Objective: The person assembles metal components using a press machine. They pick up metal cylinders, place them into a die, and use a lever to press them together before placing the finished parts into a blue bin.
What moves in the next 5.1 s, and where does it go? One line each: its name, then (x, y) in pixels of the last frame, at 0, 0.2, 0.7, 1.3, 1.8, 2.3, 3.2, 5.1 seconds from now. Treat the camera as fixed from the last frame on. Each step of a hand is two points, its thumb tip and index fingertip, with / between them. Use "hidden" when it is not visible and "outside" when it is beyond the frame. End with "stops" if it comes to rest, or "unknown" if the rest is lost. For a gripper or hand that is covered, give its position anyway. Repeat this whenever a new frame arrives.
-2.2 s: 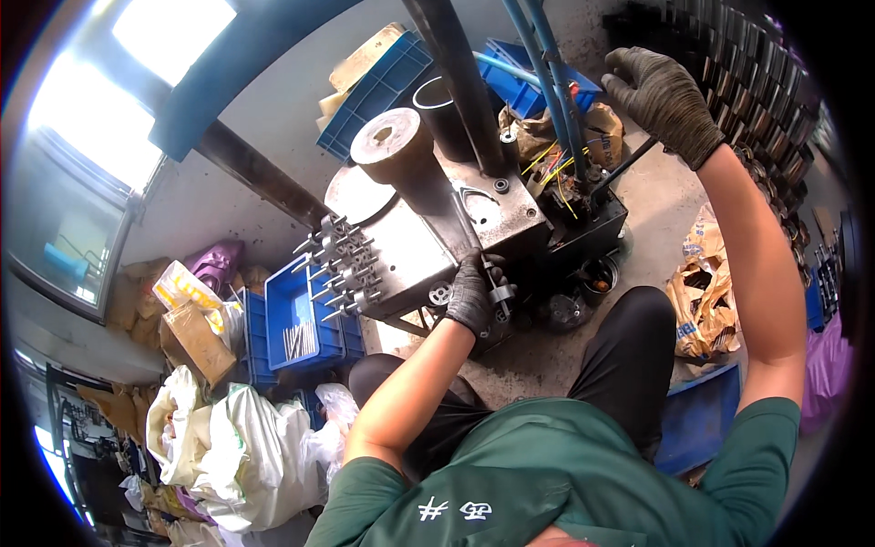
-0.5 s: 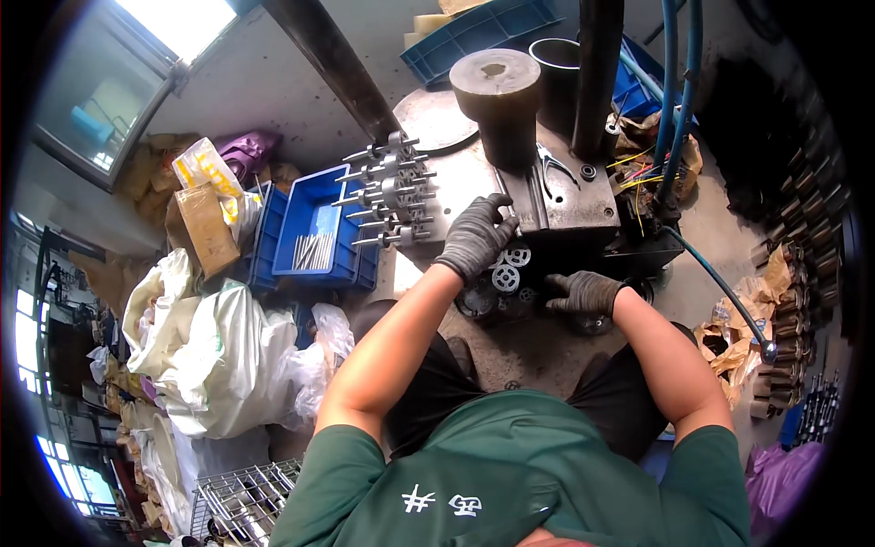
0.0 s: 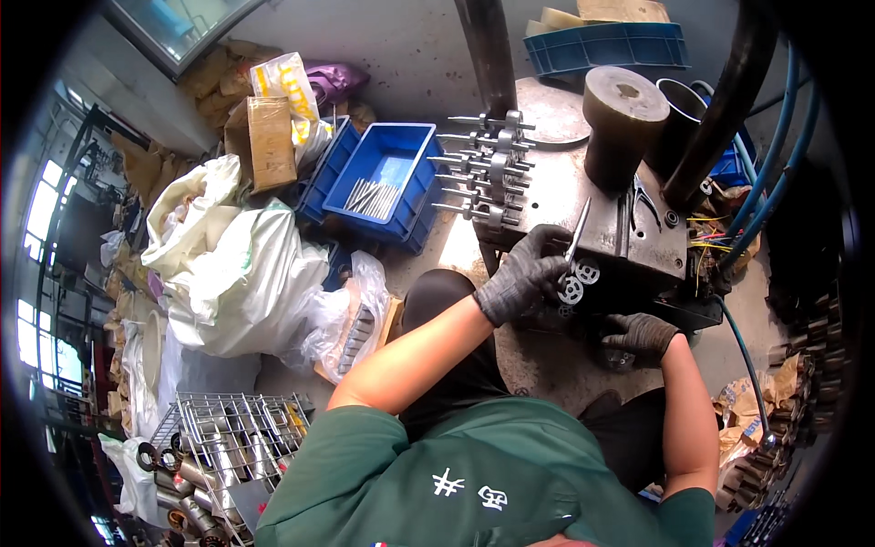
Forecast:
steel shaft with rotor: (573, 243) (431, 242) hidden hidden hidden hidden hidden hidden
left hand: (568, 263)/(567, 239) (439, 276)/(444, 242) (374, 214)/(371, 210) (377, 208)/(375, 205) (357, 342)/(357, 345) (370, 355)/(368, 353) (365, 343)/(366, 339) (349, 325)/(342, 316)
right hand: (603, 345)/(602, 318) (604, 353)/(608, 326) (602, 356)/(608, 332) (602, 357)/(607, 336) (604, 350)/(606, 328) (617, 352)/(618, 333) (611, 350)/(610, 331) (593, 354)/(593, 332)

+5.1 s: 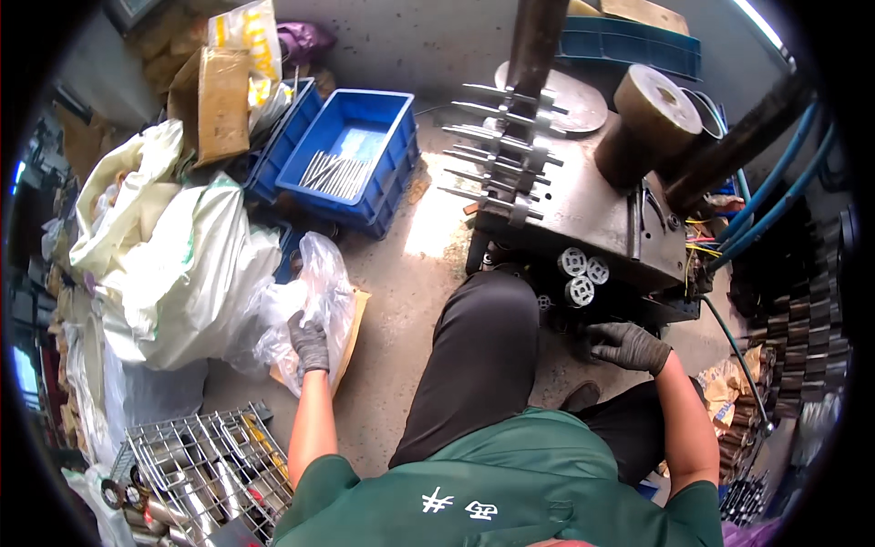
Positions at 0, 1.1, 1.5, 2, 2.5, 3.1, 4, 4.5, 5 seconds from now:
translucent plastic tube: hidden (657, 262) (674, 235) (726, 218) (634, 241) hidden hidden hidden hidden
plastic tube cap: hidden hidden (607, 267) (589, 243) (600, 240) hidden hidden hidden hidden
hollow metal cylinder: hidden (646, 270) (673, 239) (681, 232) stops
bunch of three round slotted rotors: (582, 275) (582, 275) (582, 275) (582, 275) (582, 275) (582, 275) (582, 275) (575, 270) (560, 337)
left hand: (312, 319)/(303, 307) (644, 249)/(642, 258) (614, 232)/(622, 251) (583, 208)/(607, 229) (601, 212)/(609, 221) (599, 263)/(593, 252) (294, 165)/(315, 162) (575, 255)/(574, 259) (554, 326)/(556, 311)
right hand: (596, 354)/(592, 331) (676, 261)/(669, 261) (675, 237)/(687, 211) (720, 221)/(741, 200) (648, 248)/(647, 228) (611, 272)/(604, 256) (662, 273)/(663, 240) (671, 275)/(668, 256) (679, 278)/(674, 255)

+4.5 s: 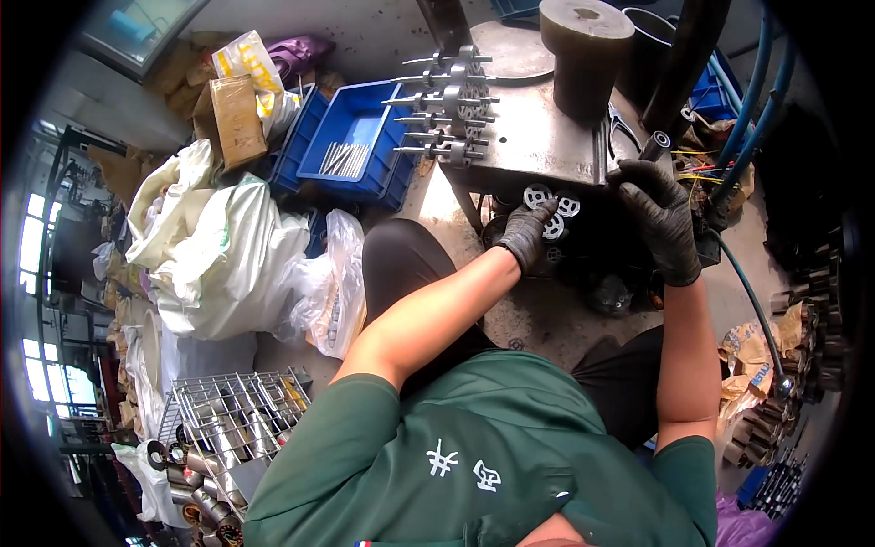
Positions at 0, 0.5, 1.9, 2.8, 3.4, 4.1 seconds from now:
bunch of three round slotted rotors: (552, 209) (454, 262) (351, 280) hidden hidden hidden
left hand: (553, 196)/(556, 201) (480, 247)/(495, 238) (365, 287)/(364, 288) (480, 229)/(483, 225) (522, 242)/(522, 226) (516, 236)/(516, 230)
right hand: (624, 189)/(617, 170) (636, 191)/(627, 169) (640, 250)/(638, 238) (603, 250)/(599, 235) (623, 195)/(622, 175) (596, 146)/(607, 133)

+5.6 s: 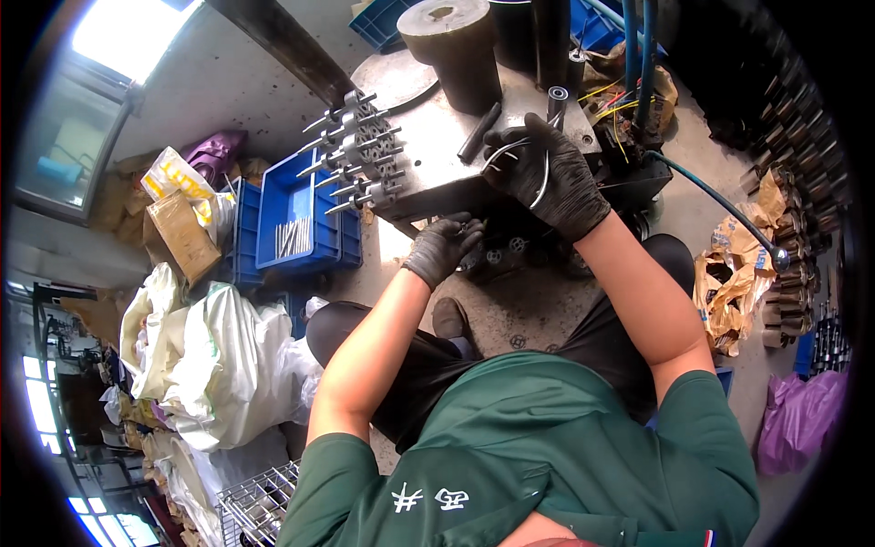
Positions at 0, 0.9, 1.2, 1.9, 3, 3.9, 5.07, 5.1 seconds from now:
circlip pliers: (520, 155) (523, 214) (515, 210) (501, 198) (433, 212) (510, 170) (505, 190) (505, 190)
small circlip: hidden (491, 214) (484, 209) (467, 188) (406, 193) hidden hidden hidden
left hand: (459, 222)/(465, 213) (476, 204)/(479, 207) (472, 207)/(471, 211) (464, 205)/(473, 209) (479, 237)/(487, 229) (487, 218)/(496, 218) stops
right hand: (529, 120)/(508, 135) (550, 233)/(527, 195) (543, 226)/(519, 193) (523, 224)/(504, 186) (443, 239)/(434, 207) (498, 208)/(499, 191) (498, 225)/(499, 211) (498, 226)/(498, 212)

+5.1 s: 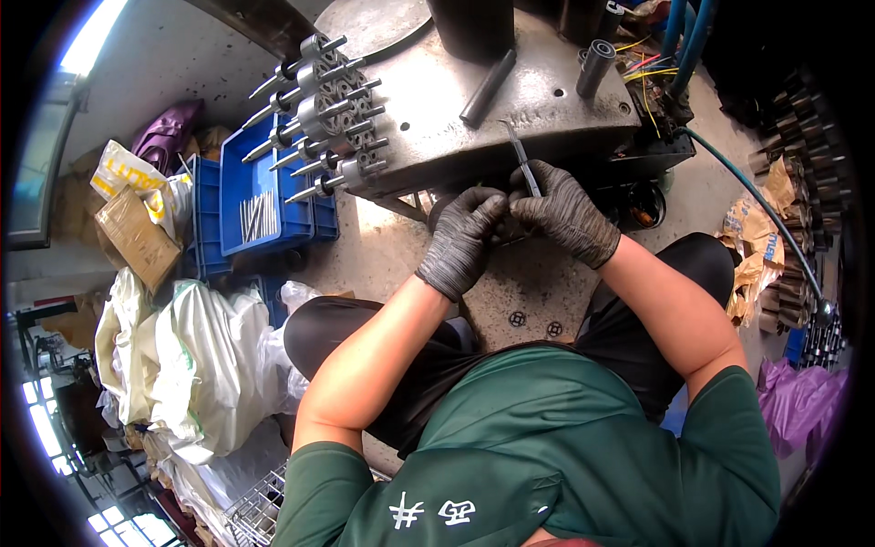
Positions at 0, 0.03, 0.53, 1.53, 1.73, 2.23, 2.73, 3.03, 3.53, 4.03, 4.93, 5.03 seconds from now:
circlip pliers: (524, 164) (524, 164) (536, 146) (523, 157) (525, 153) (508, 183) (508, 184) (503, 184) (428, 172) (435, 165) (420, 172) (416, 175)
small circlip: hidden hidden hidden hidden hidden (461, 180) (461, 183) (455, 183) (390, 149) (398, 140) (384, 143) (375, 147)
left hand: (501, 201)/(503, 198) (501, 200)/(502, 199) (495, 196)/(502, 194) (509, 203)/(511, 194) (483, 189)/(489, 184) (449, 178)/(454, 182) (450, 179)/(457, 183) (447, 179)/(453, 183) (482, 205)/(487, 192) (463, 188)/(485, 183) (467, 202)/(476, 190) (469, 205)/(478, 194)
right hand: (512, 208)/(511, 187) (512, 208)/(511, 188) (524, 192)/(518, 177) (518, 203)/(510, 155) (522, 201)/(515, 152) (543, 208)/(512, 159) (536, 211)/(509, 161) (536, 201)/(506, 161) (431, 198)/(430, 161) (436, 195)/(432, 158) (420, 201)/(420, 158) (413, 204)/(413, 162)

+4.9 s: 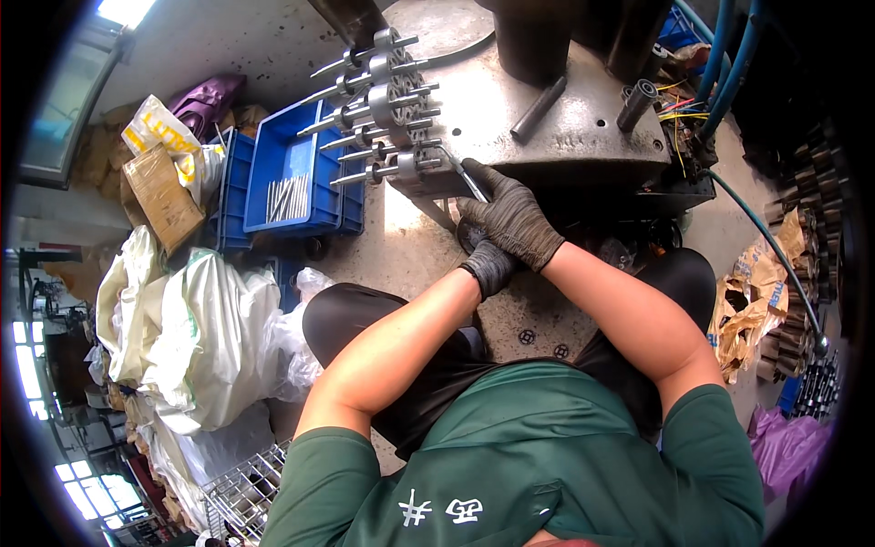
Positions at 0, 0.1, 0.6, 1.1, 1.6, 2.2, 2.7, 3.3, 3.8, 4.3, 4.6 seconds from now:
circlip pliers: (466, 178) (462, 180) (545, 157) (562, 193) (568, 219) (564, 224) (566, 224) (563, 215) (547, 180) (476, 157) (467, 156)
small circlip: hidden hidden hidden hidden (531, 211) (527, 221) (528, 220) (527, 207) (505, 147) (441, 124) (428, 124)
left hand: (497, 217)/(507, 207) (499, 220)/(509, 211) (518, 206)/(523, 203) (522, 203)/(525, 197) (526, 215)/(531, 209) (526, 219)/(531, 217) (523, 216)/(529, 212) (521, 208)/(522, 201) (514, 216)/(517, 206) (525, 221)/(530, 216) (527, 224)/(538, 216)
right hand: (462, 204)/(467, 165) (457, 206)/(461, 168) (533, 197)/(530, 158) (571, 232)/(568, 180) (593, 240)/(574, 202) (594, 242)/(570, 209) (596, 238)/(572, 210) (591, 233)/(571, 202) (549, 219)/(543, 173) (472, 191)/(472, 151) (465, 193)/(463, 150)

